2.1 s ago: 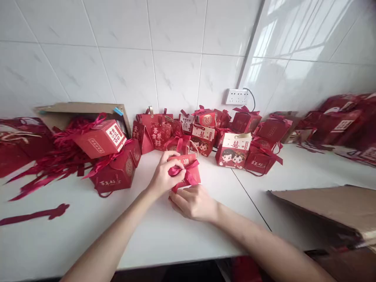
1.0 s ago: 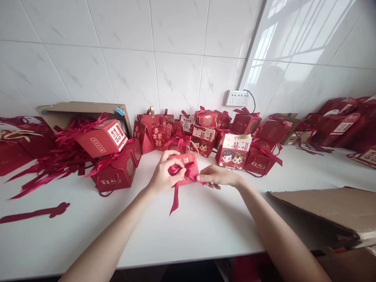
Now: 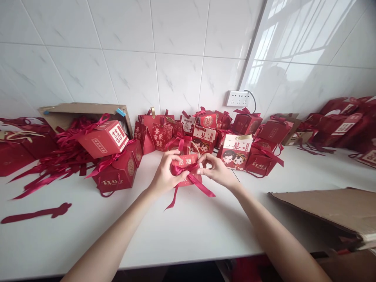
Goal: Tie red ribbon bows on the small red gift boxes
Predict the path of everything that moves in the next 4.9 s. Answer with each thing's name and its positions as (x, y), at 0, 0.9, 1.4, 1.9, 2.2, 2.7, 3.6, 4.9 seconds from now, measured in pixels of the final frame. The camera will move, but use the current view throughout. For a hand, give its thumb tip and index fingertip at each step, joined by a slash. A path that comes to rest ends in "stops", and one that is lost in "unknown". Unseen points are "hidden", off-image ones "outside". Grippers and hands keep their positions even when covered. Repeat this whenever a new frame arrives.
left hand: (186, 170)/(181, 163) (177, 162)/(175, 166) (175, 162)/(174, 167) (175, 163)/(173, 169) (173, 162)/(173, 169) (175, 162)/(174, 169) (180, 162)/(173, 149) (186, 167)/(175, 155)
right hand: (195, 170)/(200, 164) (194, 162)/(203, 168) (195, 161)/(203, 167) (200, 160)/(206, 167) (199, 159)/(205, 167) (178, 192)/(179, 180) (186, 188)/(186, 193) (195, 185)/(202, 191)

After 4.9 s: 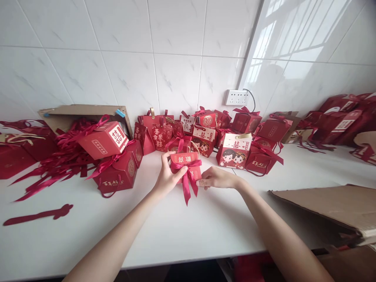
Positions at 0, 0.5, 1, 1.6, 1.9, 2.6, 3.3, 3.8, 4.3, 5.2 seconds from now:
left hand: (186, 166)/(175, 155) (184, 165)/(173, 154) (185, 165)/(173, 154) (184, 164)/(173, 154) (184, 164)/(173, 153) (186, 166)/(175, 155) (187, 169)/(177, 156) (187, 171)/(177, 157) (188, 172)/(178, 156) (190, 173)/(177, 158)
right hand: (195, 185)/(202, 190) (199, 187)/(197, 192) (209, 170)/(217, 178) (205, 192)/(210, 195) (189, 201)/(195, 208) (180, 197)/(182, 210) (178, 201)/(185, 211) (178, 201)/(185, 211) (179, 201)/(187, 209) (176, 202)/(188, 211)

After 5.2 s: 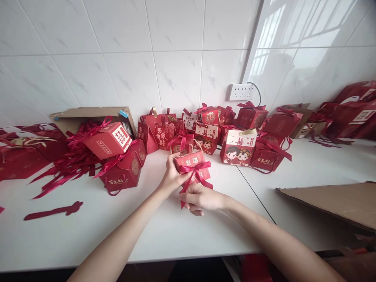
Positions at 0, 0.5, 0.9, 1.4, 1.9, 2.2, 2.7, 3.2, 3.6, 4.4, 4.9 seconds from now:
small red gift box with ribbon bow: (193, 168) (194, 169) (191, 166) (191, 163) (193, 163) (192, 164) (191, 163) (192, 164) (193, 165) (195, 156) (199, 152)
left hand: (194, 171)/(180, 157) (193, 172)/(181, 157) (190, 168)/(183, 154) (185, 162)/(180, 152) (185, 159)/(182, 162) (182, 158)/(177, 168) (178, 160)/(175, 169) (179, 160)/(176, 169) (179, 159)/(177, 166) (181, 160)/(179, 168) (195, 174)/(189, 180)
right hand: (180, 200)/(191, 209) (178, 210)/(192, 217) (199, 182)/(209, 190) (201, 158)/(209, 164) (200, 159)/(205, 159) (199, 159)/(206, 163) (203, 155)/(205, 162) (203, 155)/(206, 163) (207, 153)/(205, 157) (193, 173)/(208, 139) (198, 168)/(213, 137)

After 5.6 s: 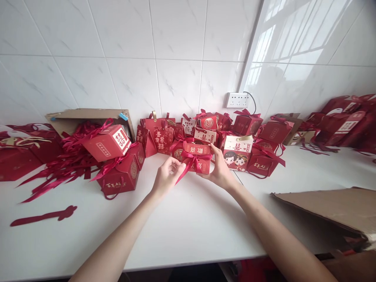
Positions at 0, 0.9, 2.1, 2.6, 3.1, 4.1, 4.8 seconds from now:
small red gift box with ribbon bow: (197, 157) (193, 167) (196, 160) (192, 163) (189, 164) (187, 170) (187, 170)
left hand: (184, 164)/(179, 169) (184, 171)/(183, 174) (187, 180)/(181, 187) (174, 157)/(173, 161) (187, 173)/(187, 175) (192, 183)/(191, 197) (191, 184)/(193, 196)
right hand: (197, 173)/(210, 143) (192, 177)/(203, 152) (194, 178)/(205, 147) (193, 179)/(204, 146) (188, 183)/(205, 148) (188, 187)/(213, 151) (188, 186)/(213, 151)

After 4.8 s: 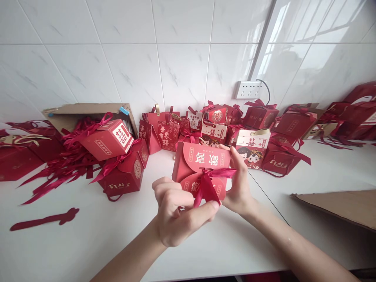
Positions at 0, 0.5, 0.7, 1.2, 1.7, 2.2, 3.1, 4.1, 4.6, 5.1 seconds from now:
small red gift box with ribbon bow: (201, 172) (202, 172) (202, 172) (202, 172) (202, 172) (202, 171) (203, 171) (202, 158) (310, 236) hidden
left hand: (208, 191)/(212, 206) (206, 194)/(215, 201) (204, 193)/(211, 203) (205, 193)/(212, 201) (205, 194)/(209, 203) (204, 192)/(210, 201) (205, 193)/(209, 203) (165, 154)/(166, 157) (189, 164)/(185, 165) (337, 265)/(342, 250)
right hand: (202, 191)/(234, 149) (201, 191)/(234, 150) (202, 192)/(234, 149) (202, 190)/(234, 149) (202, 190)/(234, 148) (201, 189)/(234, 147) (202, 188)/(234, 147) (214, 160)/(212, 146) (368, 230)/(270, 222) unknown

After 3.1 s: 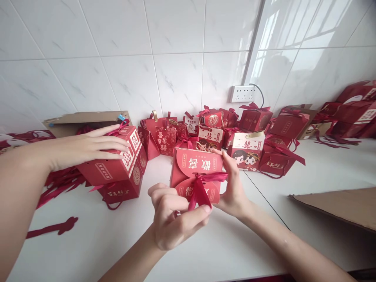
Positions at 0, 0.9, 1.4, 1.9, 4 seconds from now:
small red gift box with ribbon bow: (197, 175) (198, 162) (298, 236) hidden hidden
left hand: (200, 198)/(203, 207) (161, 160)/(163, 162) (186, 169)/(182, 170) (331, 266)/(336, 250) (255, 202)/(263, 192)
right hand: (198, 193)/(225, 152) (209, 164)/(208, 150) (350, 228)/(261, 224) unknown

